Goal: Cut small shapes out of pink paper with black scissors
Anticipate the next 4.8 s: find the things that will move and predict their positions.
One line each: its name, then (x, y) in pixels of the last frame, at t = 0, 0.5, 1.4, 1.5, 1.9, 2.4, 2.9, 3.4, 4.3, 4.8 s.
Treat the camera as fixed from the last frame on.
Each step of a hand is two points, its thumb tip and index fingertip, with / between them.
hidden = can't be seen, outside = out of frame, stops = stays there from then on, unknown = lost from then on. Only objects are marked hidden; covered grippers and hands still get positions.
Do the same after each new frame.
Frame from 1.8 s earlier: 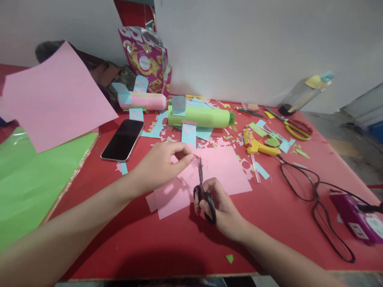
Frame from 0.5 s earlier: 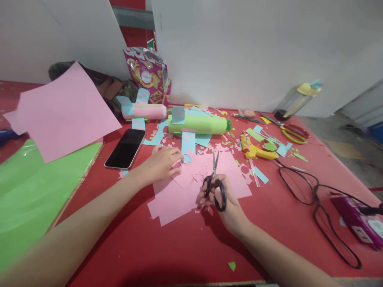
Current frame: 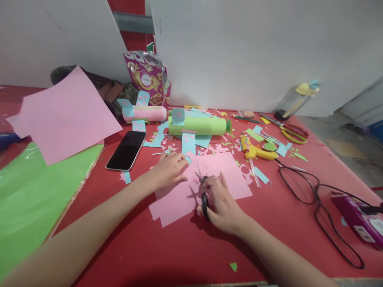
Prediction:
black scissors: (203, 190) (213, 180) (212, 186) (213, 185) (219, 184) (224, 178) (226, 176) (225, 178) (214, 181) (214, 181)
pink paper piece with curved cutouts: (193, 171) (196, 170) (196, 173) (197, 173) (202, 177) (204, 187) (205, 186) (203, 182) (192, 167) (193, 171)
left hand: (188, 176)/(187, 168) (194, 179)/(189, 176) (186, 183)/(195, 178) (188, 181)/(196, 178) (203, 187)/(205, 184) (197, 178)/(192, 177) (206, 182)/(198, 172) (207, 183)/(203, 181) (193, 166)/(189, 173) (196, 170)/(192, 176)
right hand: (200, 204)/(202, 190) (214, 188)/(212, 179) (210, 191)/(212, 182) (211, 189)/(214, 182) (211, 187)/(223, 180) (214, 181)/(231, 175) (215, 180)/(231, 174) (214, 182)/(230, 177) (210, 185)/(216, 182) (209, 184)/(216, 183)

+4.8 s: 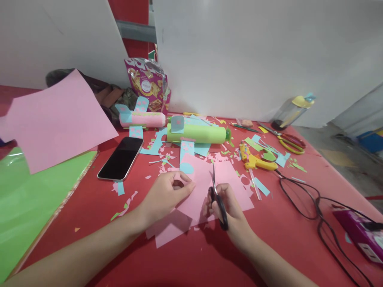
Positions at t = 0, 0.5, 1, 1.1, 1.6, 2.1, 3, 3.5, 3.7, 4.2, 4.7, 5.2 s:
black scissors: (215, 196) (215, 196) (219, 193) (219, 193) (214, 197) (215, 196) (211, 199) (205, 205) (206, 204) (205, 203) (204, 205) (204, 207)
pink paper piece with curved cutouts: (194, 188) (193, 179) (196, 175) (197, 172) (194, 176) (195, 177) (191, 163) (181, 174) (183, 178) (184, 171) stops
left hand: (196, 183)/(191, 190) (190, 177)/(187, 178) (174, 160)/(182, 161) (187, 171)/(192, 167) (197, 177)/(196, 179) (197, 180)/(198, 179) (185, 164)/(184, 166) (192, 187)/(194, 204) (194, 191)/(191, 208) (194, 183)/(187, 205) (191, 176)/(185, 194) (195, 185)/(186, 203)
right hand: (210, 200)/(217, 198) (208, 199)/(218, 198) (213, 195)/(223, 197) (214, 195)/(223, 197) (209, 201)/(216, 200) (214, 199)/(217, 200) (207, 200)/(215, 203) (203, 208)/(208, 210) (205, 209)/(207, 210) (203, 208)/(209, 209) (200, 209)/(209, 209) (202, 214)/(208, 210)

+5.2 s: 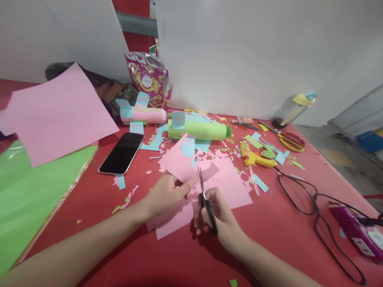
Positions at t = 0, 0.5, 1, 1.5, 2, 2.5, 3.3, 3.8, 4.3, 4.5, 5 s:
pink paper piece with curved cutouts: (186, 164) (188, 161) (193, 161) (196, 162) (199, 161) (204, 162) (207, 166) (209, 173) (210, 178) (210, 180) (207, 181)
left hand: (196, 179)/(186, 196) (193, 176)/(184, 189) (192, 172)/(184, 185) (196, 180)/(188, 191) (192, 174)/(183, 189) (188, 168)/(181, 182) (193, 179)/(184, 192) (191, 171)/(181, 186) (193, 178)/(180, 189) (192, 179)/(178, 189) (189, 171)/(181, 183)

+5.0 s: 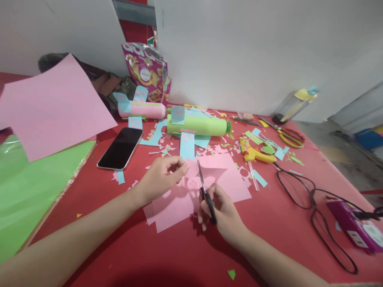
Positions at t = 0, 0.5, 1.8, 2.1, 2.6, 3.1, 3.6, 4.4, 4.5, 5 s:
black scissors: (204, 193) (202, 194) (216, 185) (219, 183) (209, 189) (201, 197) stops
pink paper piece with curved cutouts: (207, 175) (202, 175) (188, 160) stops
small pink paper circle: hidden (187, 166) (197, 180) (198, 181) (191, 162) (194, 168) stops
left hand: (189, 166)/(180, 178) (184, 160)/(180, 170) (193, 178)/(192, 179) (194, 181)/(196, 184) (188, 166)/(187, 165) (191, 170)/(190, 172) stops
right hand: (198, 200)/(212, 201) (197, 201)/(212, 200) (205, 194)/(218, 189) (209, 191)/(220, 188) (204, 201)/(208, 195) (205, 215)/(203, 200) (206, 207)/(204, 200) (206, 205)/(203, 200) (205, 205)/(204, 200) (202, 204)/(205, 200)

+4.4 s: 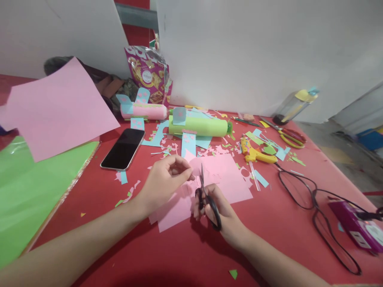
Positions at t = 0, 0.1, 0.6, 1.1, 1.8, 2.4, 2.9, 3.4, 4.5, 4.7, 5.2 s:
small pink paper circle: (196, 167) (196, 167) (195, 167) (194, 167) (194, 172) (197, 178) (198, 180) (197, 180) (199, 183) (200, 182) (197, 178)
left hand: (192, 171)/(190, 171) (192, 172)/(190, 172) (191, 171)/(190, 172) (192, 168)/(187, 163) (195, 170)/(193, 171) (196, 179)/(197, 185) (194, 179)/(193, 191) (198, 179)/(193, 193) (203, 180)/(196, 197) (203, 180)/(197, 196) (196, 173)/(193, 186)
right hand: (208, 204)/(205, 199) (207, 204)/(206, 199) (204, 203)/(207, 199) (199, 203)/(206, 200) (202, 205)/(208, 200) (210, 204)/(208, 200) (214, 205)/(207, 203) (209, 204)/(205, 202) (207, 203)/(206, 202) stops

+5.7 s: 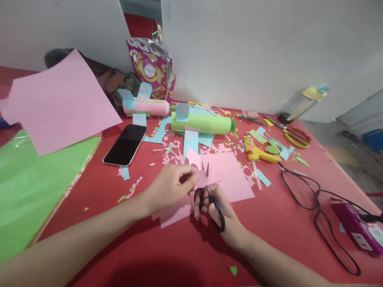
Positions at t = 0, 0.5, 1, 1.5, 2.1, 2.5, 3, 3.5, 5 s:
black scissors: (206, 195) (204, 195) (204, 195) (203, 197) (203, 197) (202, 197) (203, 197) (202, 198) (201, 200)
small pink paper circle: (200, 179) (198, 177) (196, 174) (193, 176) (193, 172) (193, 171) (195, 172) (194, 171) (196, 173)
left hand: (199, 174)/(191, 190) (197, 173)/(186, 186) (198, 170)/(189, 181) (199, 177)/(186, 188) (196, 172)/(184, 183) (193, 165)/(185, 176) (196, 176)/(184, 186) (196, 172)/(183, 182) (196, 171)/(183, 184)
right hand: (211, 203)/(208, 200) (208, 205)/(208, 202) (207, 205)/(208, 203) (206, 208)/(207, 204) (206, 210)/(207, 204) (204, 210)/(207, 204) (206, 207)/(208, 203) (206, 208)/(206, 203) (204, 212)/(206, 206)

